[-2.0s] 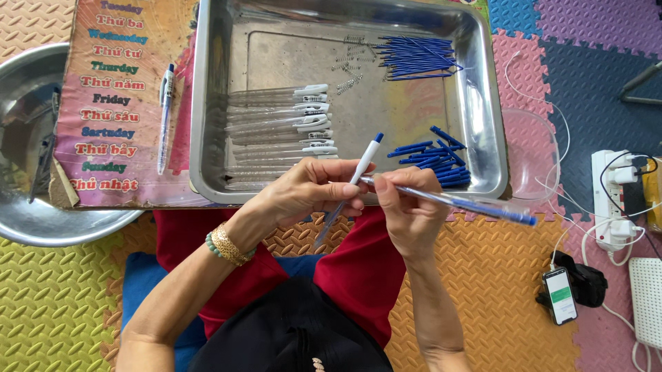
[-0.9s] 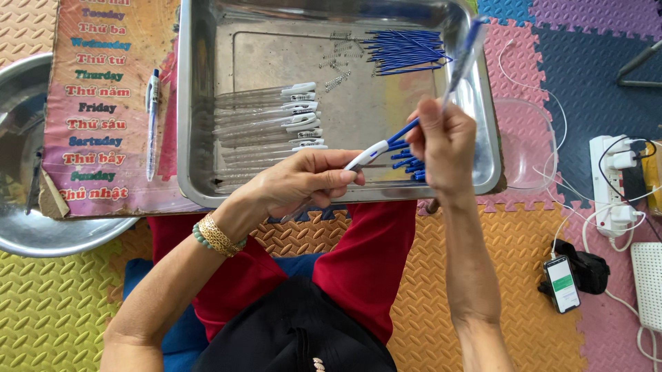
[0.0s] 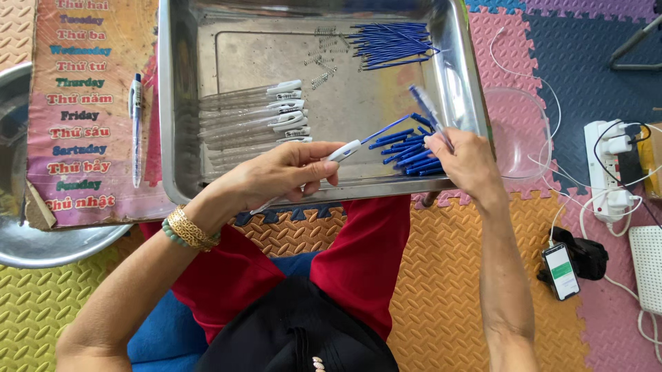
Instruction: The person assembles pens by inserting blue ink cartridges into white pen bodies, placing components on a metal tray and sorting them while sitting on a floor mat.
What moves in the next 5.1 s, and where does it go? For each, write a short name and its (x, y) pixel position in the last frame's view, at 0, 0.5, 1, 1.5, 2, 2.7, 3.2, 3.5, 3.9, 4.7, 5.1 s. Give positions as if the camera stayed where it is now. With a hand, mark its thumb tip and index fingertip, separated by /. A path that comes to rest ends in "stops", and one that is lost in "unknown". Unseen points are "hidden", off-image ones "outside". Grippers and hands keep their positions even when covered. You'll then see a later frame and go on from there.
clear pen with blue end: (434, 121) (451, 64) (469, 30) (490, 16) (421, 34) (384, 46) (396, 41) (450, 23) (474, 164) (410, 187) (411, 189)
white and clear pen body: (307, 176) (309, 142) (304, 67) (319, 60) (293, 89) (260, 121) hidden hidden hidden hidden hidden
white and clear pen body: (136, 129) (136, 129) (136, 129) (136, 129) (136, 129) (136, 129) (136, 129) (136, 129) (135, 110) (316, 181) (317, 181)
thin blue ink cartridge: (383, 130) (382, 116) (396, 71) (412, 46) (390, 68) (389, 63) hidden hidden hidden hidden hidden
left hand: (335, 164)/(349, 146) (330, 145)/(342, 127) (314, 66)/(311, 75) (327, 59)/(329, 69) (307, 85)/(308, 85) (278, 134)/(286, 118) (123, 101)/(117, 79) (140, 112)/(130, 96) (141, 110)/(156, 93) (316, 161)/(337, 157) (317, 164)/(336, 154)
right hand: (431, 137)/(433, 152) (419, 92)/(406, 102) (437, 52)/(429, 66) (456, 27)/(446, 37) (404, 47)/(397, 40) (389, 73)/(390, 64) (404, 58)/(404, 43) (428, 35)/(427, 58) (421, 148)/(411, 162) (345, 175)/(356, 174) (340, 173)/(352, 175)

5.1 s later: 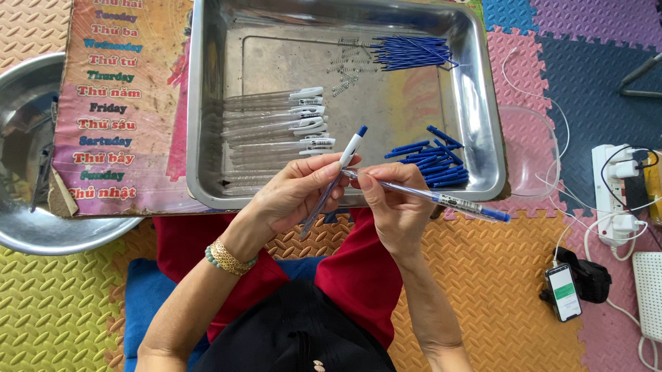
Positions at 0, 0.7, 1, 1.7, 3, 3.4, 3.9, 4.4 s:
clear pen with blue end: (428, 194) (423, 278) (499, 282) (499, 129) (417, 132) (419, 128) (457, 116) (445, 114)
white and clear pen body: (334, 181) (393, 213) (416, 230) (370, 193) (338, 156) (331, 120) (321, 123) (291, 140)
blue pen plunger: (362, 131) (426, 176) (457, 196) (432, 163) hidden hidden hidden hidden
thin blue ink cartridge: hidden hidden hidden hidden hidden (390, 144) (397, 128) (386, 135)
left hand: (336, 165)/(354, 155) (404, 205)/(416, 204) (433, 212)/(448, 215) (393, 185)/(410, 170) (364, 164)/(360, 158) (354, 135)/(356, 142) (343, 131)/(351, 122) (313, 153)/(303, 149)
right hand: (359, 174)/(371, 176) (400, 223)/(406, 226) (466, 241)/(460, 248) (454, 137)/(434, 160) (396, 143)/(372, 149) (395, 139)/(382, 141) (427, 129)/(420, 133) (417, 132)/(413, 137)

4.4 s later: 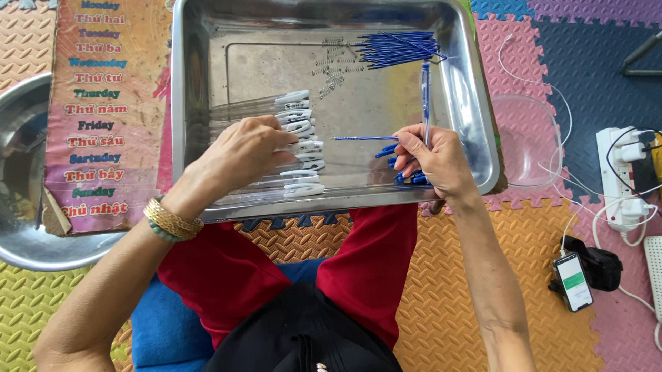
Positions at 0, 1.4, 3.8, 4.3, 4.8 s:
clear pen with blue end: (426, 114) (488, 107) hidden hidden hidden
bunch of white and blue pens: hidden hidden (36, 122) outside (142, 91)
thin blue ink cartridge: (367, 138) (380, 74) stops
left hand: (293, 161)/(285, 158) (225, 57)/(234, 38) (66, 159)/(41, 143) outside (192, 62)/(169, 44)
right hand: (400, 133)/(397, 138) (458, 116)/(460, 137) unknown

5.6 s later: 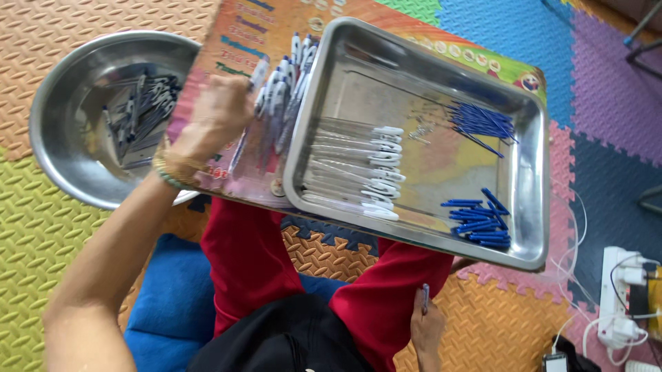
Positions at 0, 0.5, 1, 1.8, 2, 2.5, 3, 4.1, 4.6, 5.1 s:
clear pen with blue end: (425, 302) (472, 328) (487, 280) (482, 296) (463, 318) (473, 312) (450, 328) (584, 206) (482, 204) (481, 198)
white and clear pen body: (247, 116) (367, 177) (389, 222) (391, 236) (391, 238) (393, 247) (393, 247) (393, 266) (395, 260) (395, 204)
blue pen plunger: hidden (406, 139) (427, 188) (425, 204) (424, 206) (432, 213) (427, 211) (485, 230) hidden hidden
left hand: (247, 93)/(247, 101) (361, 184)/(382, 173) (387, 213)/(408, 207) (391, 234)/(405, 218) (392, 240)/(404, 222) (394, 233)/(415, 231) (392, 239)/(407, 229) (406, 259)/(431, 246) (407, 254)/(426, 244) (415, 208)/(417, 206)
right hand: (419, 294)/(417, 300) (473, 326)/(426, 294) (428, 240)/(438, 244) (416, 241)/(427, 252) (411, 250)/(419, 258) (419, 255)/(430, 263) (411, 257)/(419, 269) (534, 217)/(506, 220) (477, 221)/(480, 224) (463, 213)/(437, 206)

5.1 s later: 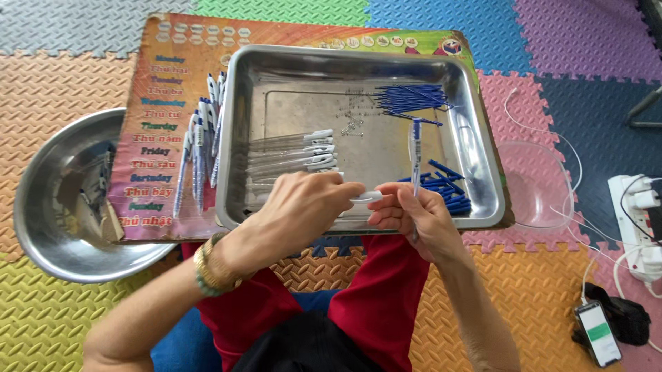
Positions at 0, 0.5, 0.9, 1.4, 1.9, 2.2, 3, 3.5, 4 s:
clear pen with blue end: (416, 170) (406, 162) (443, 157) (428, 149) (453, 112) (447, 105) (385, 274) (399, 267) (400, 267)
white and clear pen body: (331, 202) (329, 168) (306, 173) (332, 173) (334, 133) (327, 131) (298, 183) hidden hidden
thin blue ink cartridge: hidden (378, 186) (382, 180) (379, 179) (412, 133) (408, 126) stops
left hand: (350, 199)/(354, 197) (345, 182)/(347, 188) (320, 182)/(331, 173) (350, 180)/(343, 178) (348, 141)/(340, 140) (340, 136)/(336, 133) (307, 186)/(314, 181) (184, 152)/(181, 129) (185, 162)/(183, 160)
right hand: (402, 190)/(380, 191) (390, 185)/(379, 184) (418, 179)/(414, 177) (410, 174)/(406, 175) (441, 132)/(437, 132) (447, 123)/(443, 119) (386, 281)/(388, 289) (391, 271)/(389, 281) (390, 273)/(390, 283)

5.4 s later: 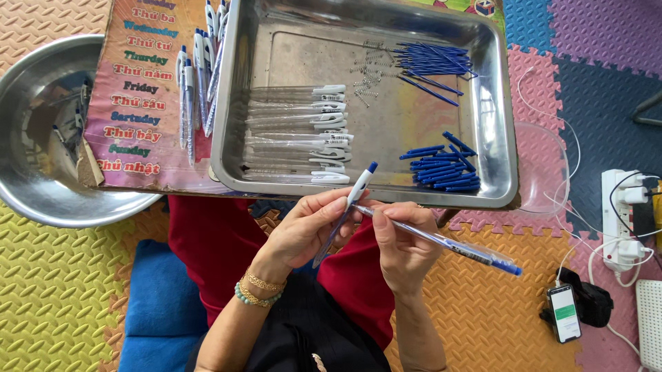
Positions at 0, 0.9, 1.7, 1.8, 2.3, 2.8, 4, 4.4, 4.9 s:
clear pen with blue end: (437, 239) (417, 263) (489, 161) (521, 151) (456, 152) (435, 170) (488, 153) (455, 109) (456, 100)
white and clear pen body: (344, 214) (345, 206) (351, 242) (350, 243) (343, 238) (349, 185) (319, 137) (365, 102) (348, 73)
blue pen plunger: (372, 167) (368, 157) (415, 205) (427, 189) hidden hidden hidden hidden hidden
thin blue ink cartridge: hidden hidden hidden hidden hidden hidden (400, 157) (415, 129) (398, 103)
left hand: (342, 203)/(361, 189) (347, 194)/(363, 177) (365, 235)/(390, 215) (362, 236)/(387, 217) (355, 232)/(377, 215) (371, 193)/(370, 190) (338, 155)/(338, 140) (380, 117)/(378, 127) (355, 92)/(355, 96)
right hand: (373, 211)/(385, 216) (366, 221)/(372, 223) (445, 178)/(433, 194) (473, 169)/(458, 185) (464, 165)/(460, 167) (408, 172)/(377, 176) (437, 161)/(427, 160) (415, 115)/(408, 107) (415, 108)/(405, 102)

